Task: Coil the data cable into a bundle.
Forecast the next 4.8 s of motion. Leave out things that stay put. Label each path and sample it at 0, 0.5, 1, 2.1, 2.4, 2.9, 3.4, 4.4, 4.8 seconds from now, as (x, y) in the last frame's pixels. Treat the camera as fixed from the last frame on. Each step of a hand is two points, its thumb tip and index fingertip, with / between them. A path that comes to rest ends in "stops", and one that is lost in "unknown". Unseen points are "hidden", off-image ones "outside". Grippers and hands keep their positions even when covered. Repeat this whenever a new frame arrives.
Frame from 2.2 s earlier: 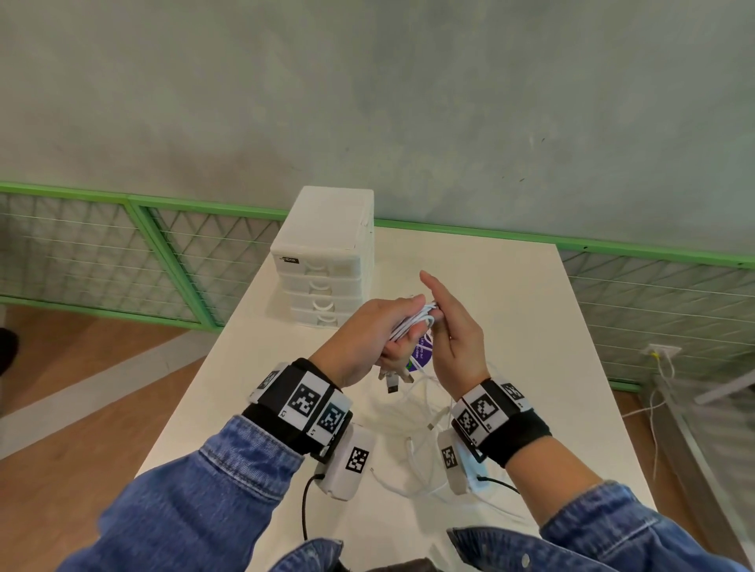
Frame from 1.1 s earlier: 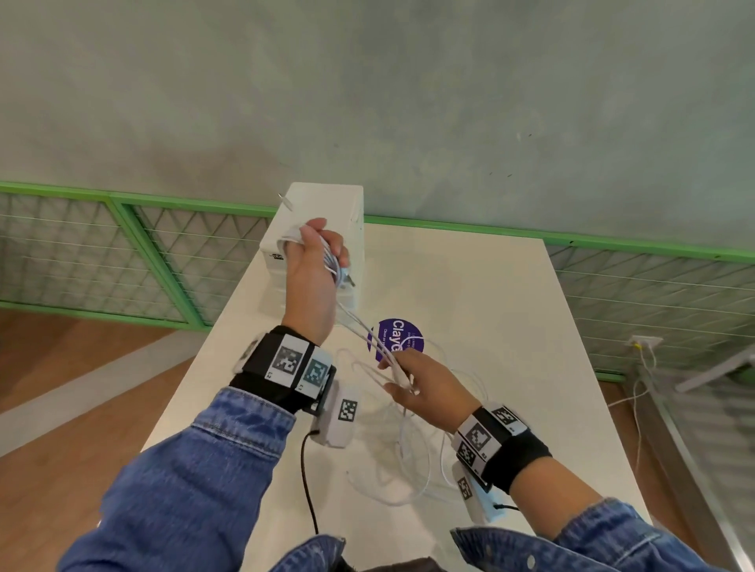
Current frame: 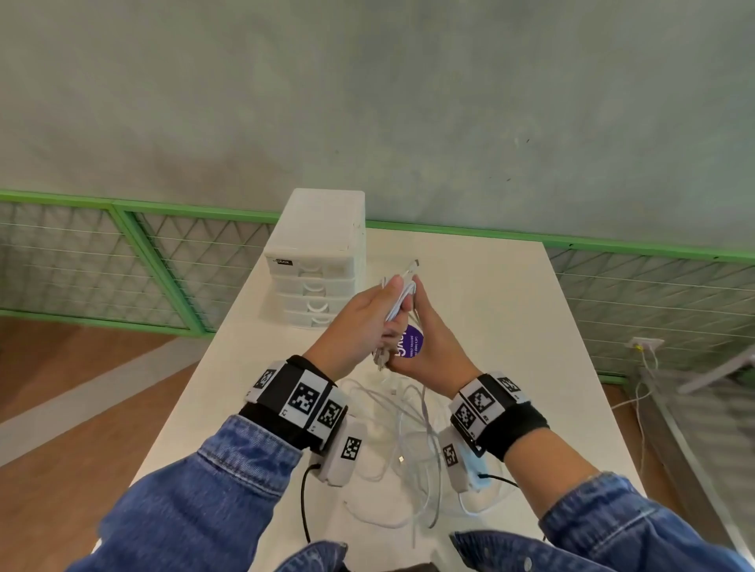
white data cables: (400, 301) (408, 304) (379, 316) (396, 349) (402, 338) (389, 343) (393, 347) (396, 330) (397, 318)
left hand: (399, 275)/(409, 310) (406, 272)/(417, 316) (343, 234)/(381, 254) (407, 343)/(384, 355) (379, 297)/(367, 320) (335, 268)/(331, 289) (329, 268)/(326, 289) (335, 265)/(331, 289) (371, 273)/(363, 299)
right hand: (376, 361)/(412, 276) (409, 315)/(399, 304) (380, 347)/(367, 356) (407, 355)/(401, 337) (418, 359)/(407, 329) (443, 343)/(437, 336) (502, 383)/(494, 379) (421, 356)/(416, 353) (390, 327)/(376, 318)

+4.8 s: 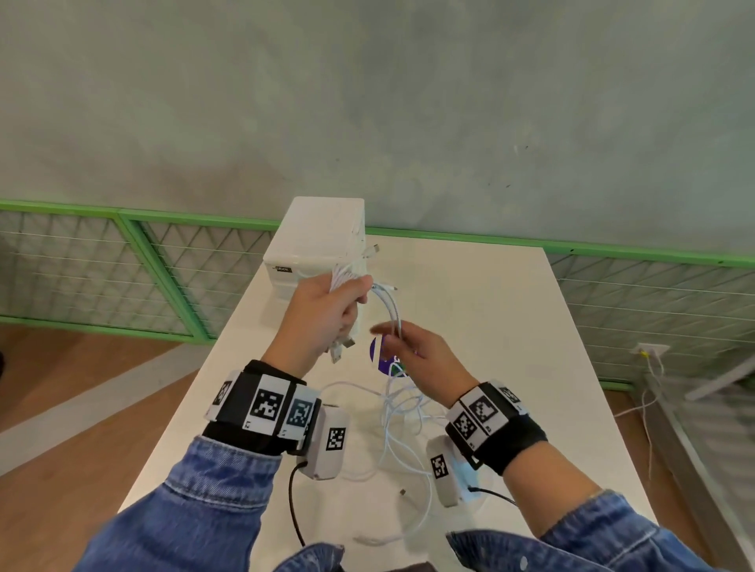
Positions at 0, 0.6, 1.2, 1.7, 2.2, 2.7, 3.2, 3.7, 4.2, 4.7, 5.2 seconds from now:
white data cables: (393, 324) (403, 336) (397, 295) (374, 306) (383, 338) (388, 336) (360, 345) (385, 403) (392, 392) (384, 357) (379, 350)
left hand: (366, 280)/(357, 305) (415, 312)/(407, 349) (379, 306)/(365, 336) (354, 289)/(375, 323) (381, 305)/(407, 346) (382, 296)/(385, 341) (310, 268)/(336, 286) (398, 321)/(383, 336) (390, 340)/(374, 357) (398, 365)/(378, 352) (387, 354)/(364, 358)
right hand: (386, 333)/(372, 325) (407, 317)/(391, 310) (436, 296)/(425, 295) (412, 310)/(392, 320) (409, 303)/(391, 309) (383, 347)/(370, 354) (385, 400)/(376, 399) (385, 384)/(370, 384) (392, 369)/(390, 357) (390, 381)/(396, 377) (408, 355)/(407, 352)

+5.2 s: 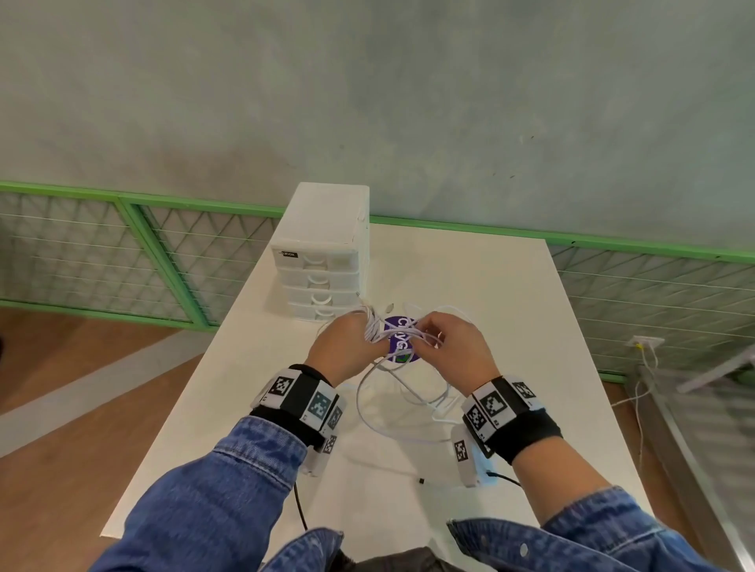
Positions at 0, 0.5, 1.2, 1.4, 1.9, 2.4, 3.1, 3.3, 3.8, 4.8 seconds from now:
white data cables: (386, 334) (391, 337) (376, 321) (375, 328) (377, 315) (375, 313) (383, 319) (383, 320) (394, 329) (356, 327)
left hand: (393, 337)/(372, 341) (395, 350)/(383, 353) (338, 306)/(324, 328) (352, 309)/(344, 332) (368, 298)/(362, 320) (363, 298)/(356, 317) (378, 306)/(368, 327) (381, 313)/(367, 332) (402, 332)/(384, 328) (344, 325)/(323, 318)
right hand: (414, 340)/(413, 336) (414, 329)/(426, 346) (446, 354)/(457, 355) (440, 335)/(442, 331) (418, 341)/(437, 301) (441, 334)/(457, 312) (402, 322)/(404, 313) (400, 325)/(401, 320) (416, 312)/(424, 305) (477, 320)/(470, 324)

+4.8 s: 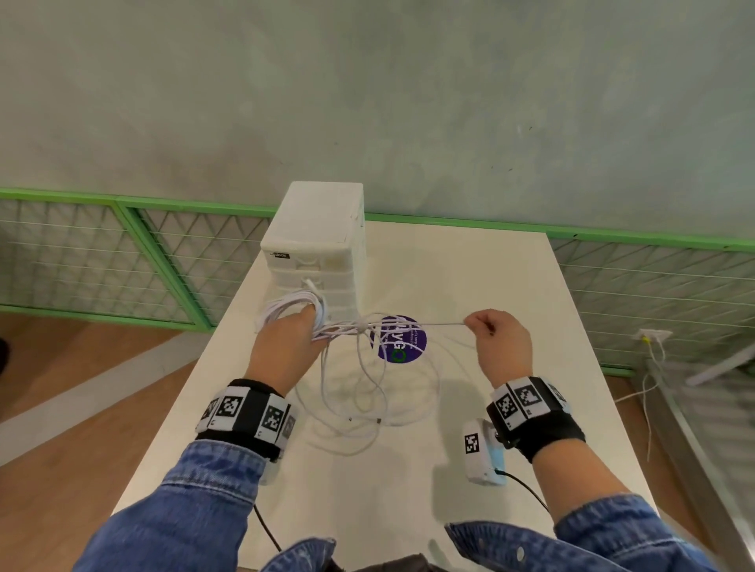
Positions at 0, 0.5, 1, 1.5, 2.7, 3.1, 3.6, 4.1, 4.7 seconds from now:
white data cables: (348, 329) (354, 332) (345, 339) (365, 347) (362, 339) (371, 331) (345, 341) (359, 334) (370, 335)
left hand: (335, 327)/(314, 321) (348, 332)/(324, 325) (336, 339)/(313, 338) (367, 342)/(347, 335) (352, 344)/(331, 346) (357, 327)/(339, 333) (305, 331)/(292, 338) (341, 331)/(327, 334) (377, 340)/(362, 344)
right hand: (473, 319)/(466, 323) (389, 320)/(391, 309) (429, 326)/(429, 333) (390, 343)/(387, 336) (466, 332)/(471, 317) (393, 357)/(397, 350) (500, 317)/(494, 319) (415, 356)/(435, 284) (394, 340)/(392, 326)

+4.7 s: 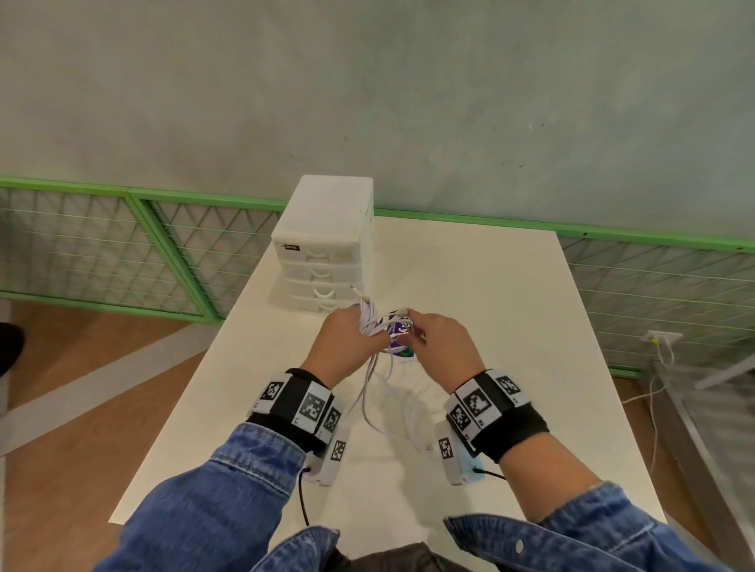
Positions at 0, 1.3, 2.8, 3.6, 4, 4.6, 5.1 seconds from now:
white data cables: (377, 327) (372, 322) (346, 310) (348, 324) (365, 325) (357, 344) (374, 333)
left hand: (385, 331)/(370, 335) (367, 315)/(355, 324) (332, 283)/(314, 304) (337, 296)/(318, 319) (360, 303)/(340, 330) (354, 330)/(332, 349) (369, 309)/(352, 338)
right hand: (401, 332)/(399, 318) (390, 330)/(397, 305) (520, 373)/(516, 358) (468, 347)/(466, 339) (408, 318)/(420, 254) (473, 291)/(469, 275) (386, 343)/(393, 331)

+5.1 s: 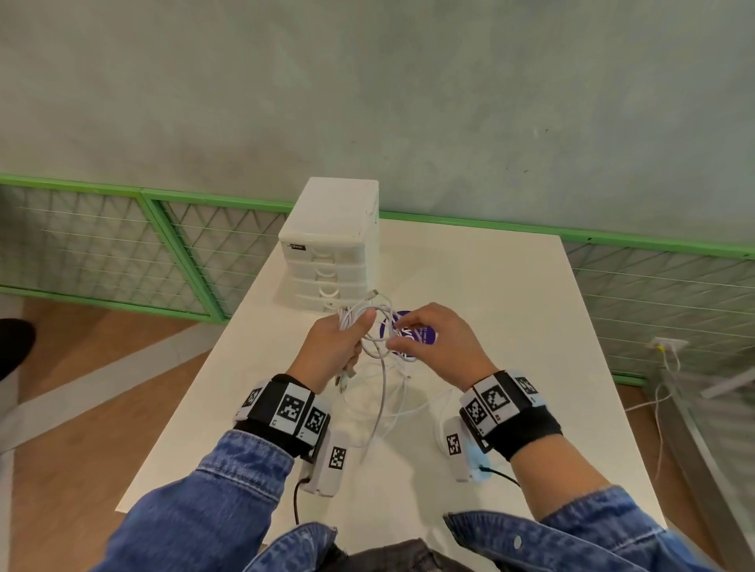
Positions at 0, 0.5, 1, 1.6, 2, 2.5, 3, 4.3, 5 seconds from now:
white data cables: (376, 330) (386, 331) (382, 324) (386, 321) (388, 327) (391, 324) (378, 313) (363, 316) (362, 309)
left hand: (372, 307)/(355, 335) (388, 312)/(374, 330) (365, 298)/(352, 322) (371, 294)/(364, 316) (380, 305)/(375, 325) (376, 292)/(366, 315) (348, 287)/(330, 307) (349, 301)/(336, 314) (346, 297)/(335, 309)
right hand: (388, 340)/(395, 329) (390, 342)/(387, 321) (477, 315)/(464, 311) (415, 317)/(413, 332) (405, 316)/(400, 309) (437, 293)/(441, 295) (494, 301)/(490, 308) (457, 305)/(450, 302) (452, 315)/(441, 288)

